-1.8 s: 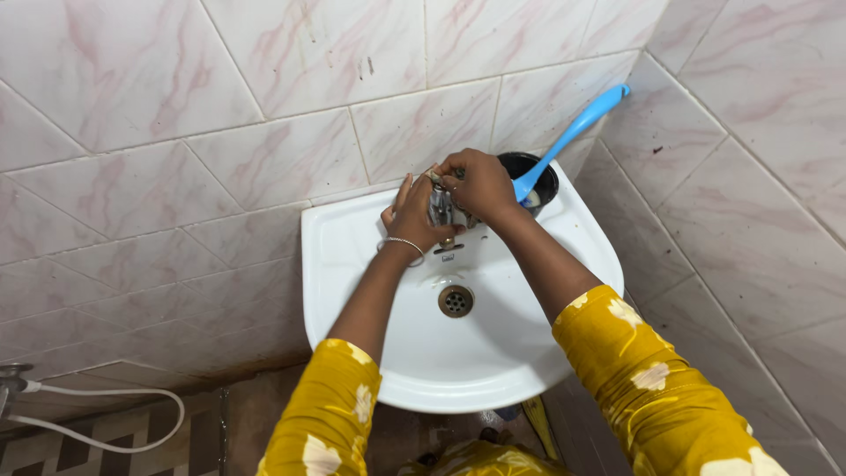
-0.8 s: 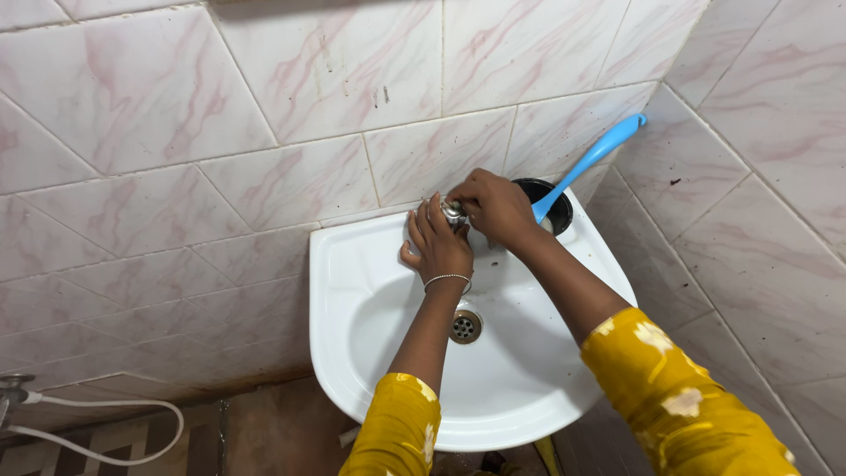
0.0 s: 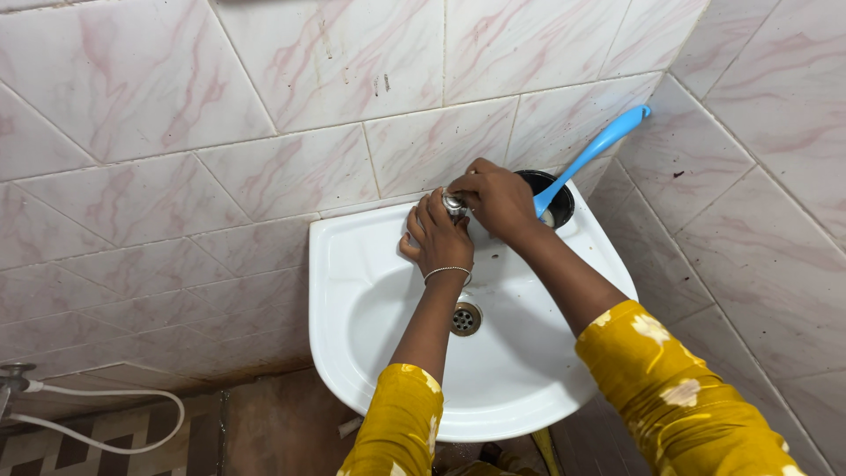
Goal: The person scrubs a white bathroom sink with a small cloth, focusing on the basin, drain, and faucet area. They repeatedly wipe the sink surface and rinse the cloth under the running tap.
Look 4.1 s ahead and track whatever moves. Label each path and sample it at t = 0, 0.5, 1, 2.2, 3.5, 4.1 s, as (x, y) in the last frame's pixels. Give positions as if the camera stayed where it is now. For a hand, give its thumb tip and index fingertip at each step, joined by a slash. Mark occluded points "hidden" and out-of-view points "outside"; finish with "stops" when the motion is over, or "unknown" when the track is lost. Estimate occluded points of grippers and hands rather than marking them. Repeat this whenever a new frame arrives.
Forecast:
small grey-green scrubbing cloth: (463, 200) (458, 208) (452, 188) hidden (448, 209) (445, 204)
right hand: (464, 195)/(454, 191) (459, 201)/(449, 199) (444, 202)/(443, 176) (421, 174)/(436, 181) (447, 198)/(460, 206) (452, 189)/(459, 190)

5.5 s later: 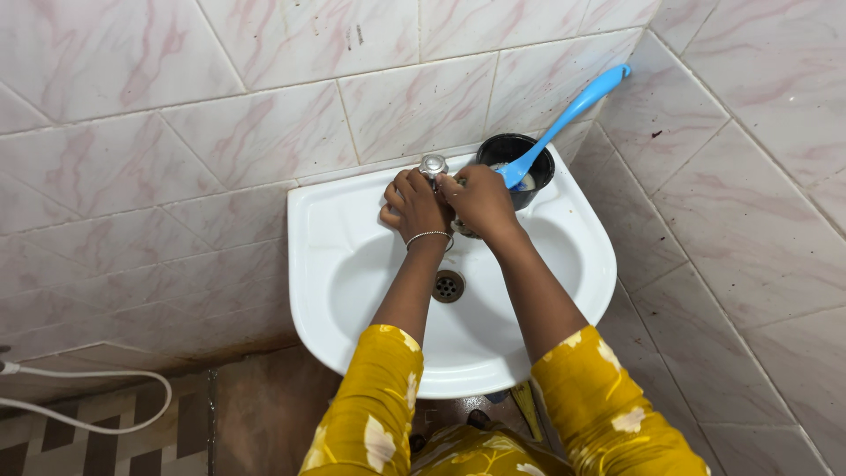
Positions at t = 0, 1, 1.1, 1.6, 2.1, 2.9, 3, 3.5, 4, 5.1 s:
small grey-green scrubbing cloth: (461, 226) (438, 224) (436, 227) (456, 230) (452, 231) (453, 243) (456, 253) (453, 236) (451, 222) (466, 212)
left hand: (441, 189)/(421, 176) (359, 236)/(322, 210) (357, 235)/(320, 210) (469, 176)/(443, 151) (457, 173)/(452, 165) (447, 186)/(456, 154) (451, 187)/(456, 159) (458, 175)/(457, 163) (457, 159)/(457, 162) (464, 160)/(459, 158)
right hand: (440, 177)/(452, 196) (436, 235)/(423, 212) (437, 243)/(424, 221) (459, 235)/(450, 228) (448, 234)/(445, 217) (451, 234)/(450, 220) (452, 241)/(449, 235) (451, 218)/(447, 215) (456, 234)/(441, 221) (465, 236)/(431, 227)

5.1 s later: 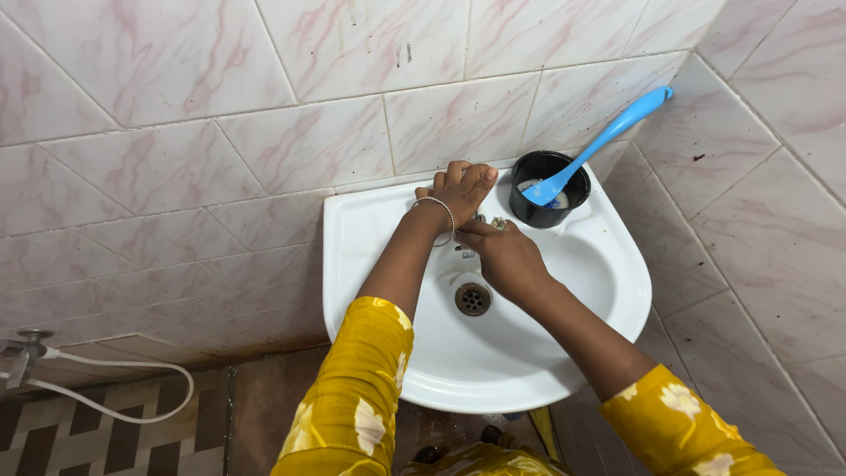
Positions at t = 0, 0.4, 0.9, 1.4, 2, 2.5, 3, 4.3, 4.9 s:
small grey-green scrubbing cloth: (496, 226) (501, 239) (487, 257) (488, 271) (491, 262) (482, 263) (487, 292) (429, 187) (369, 202)
left hand: (495, 174)/(489, 172) (497, 176)/(489, 174) (496, 175)/(489, 172) (497, 176)/(488, 173) (497, 177)/(488, 174) (495, 176)/(486, 175) (481, 200)/(476, 167) (381, 238)/(359, 211) (362, 218)/(341, 197)
right hand: (493, 250)/(460, 240) (498, 261)/(462, 235) (489, 260)/(460, 235) (489, 254)/(464, 224) (496, 245)/(477, 226) (484, 243)/(472, 214) (481, 272)/(470, 258) (402, 211)/(419, 176) (361, 233)/(348, 211)

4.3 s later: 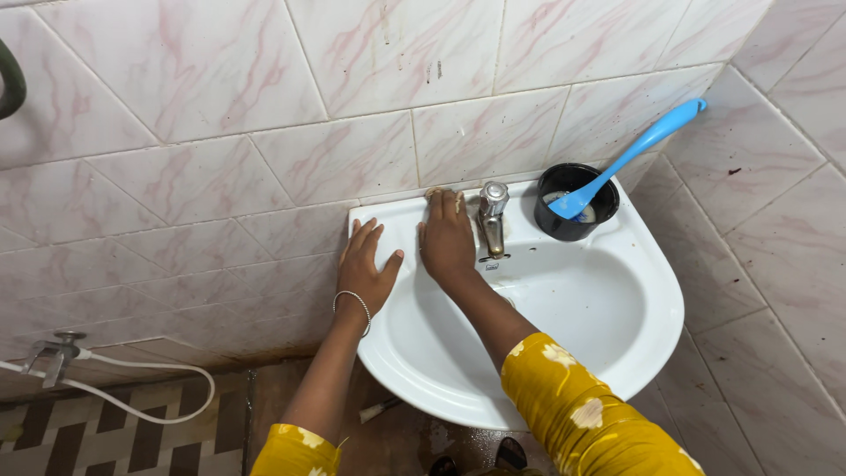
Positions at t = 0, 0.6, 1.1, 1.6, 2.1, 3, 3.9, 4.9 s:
small grey-green scrubbing cloth: (449, 201) (389, 216) (392, 240) (392, 256) (391, 272) (383, 335) (384, 323) (416, 367)
left hand: (400, 253)/(379, 225) (382, 235)/(361, 212) (377, 233)/(366, 211) (380, 230)/(370, 212) (370, 228)/(382, 218) (370, 232)/(394, 224) (384, 239)/(394, 234) (400, 262)/(396, 253)
right hand: (422, 225)/(439, 190) (380, 247)/(367, 225) (381, 273)/(379, 267) (378, 250)/(370, 228) (382, 270)/(374, 262) (378, 347)/(371, 342) (377, 365)/(366, 318) (397, 386)/(396, 383)

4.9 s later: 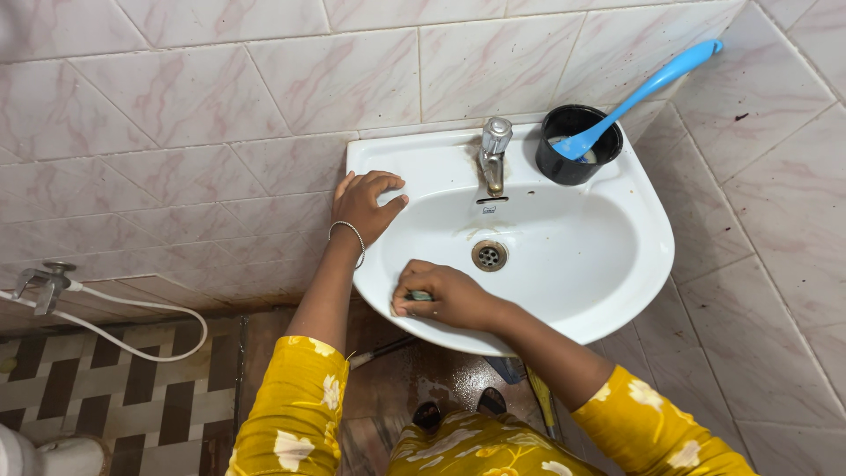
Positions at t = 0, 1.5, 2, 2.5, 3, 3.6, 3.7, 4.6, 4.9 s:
small grey-green scrubbing cloth: (419, 296) (487, 310) (470, 312) (508, 316) (474, 319) (538, 316) (527, 318) (527, 299) (442, 310)
right hand: (400, 313)/(399, 311) (481, 351)/(477, 345) (450, 345)/(452, 339) (497, 356)/(502, 347) (455, 340)/(460, 330) (535, 350)/(527, 330) (519, 351)/(510, 330) (511, 309)/(525, 312) (438, 314)/(429, 305)

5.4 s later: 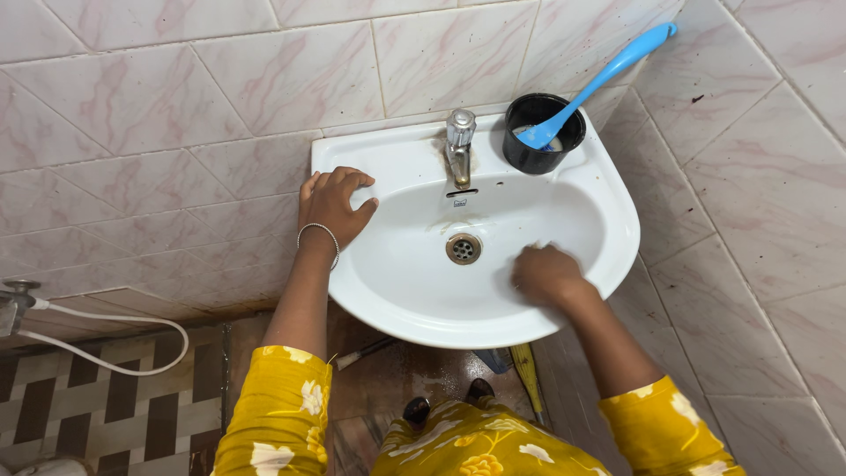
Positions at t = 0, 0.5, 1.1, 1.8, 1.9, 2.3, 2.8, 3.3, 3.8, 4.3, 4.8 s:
small grey-green scrubbing cloth: (539, 251) (510, 276) (483, 241) (469, 246) (469, 245) (481, 259) (477, 257) (474, 254) (466, 250) (477, 257) (465, 250)
right hand: (511, 280)/(526, 282) (504, 283)/(498, 280) (458, 242)/(460, 236) (480, 256)/(459, 253) (480, 257)/(467, 256) (475, 262)/(463, 260) (472, 262)/(461, 260) (477, 261)/(466, 259) (478, 250)/(471, 251) (474, 262)/(460, 260) (475, 252)/(470, 252)

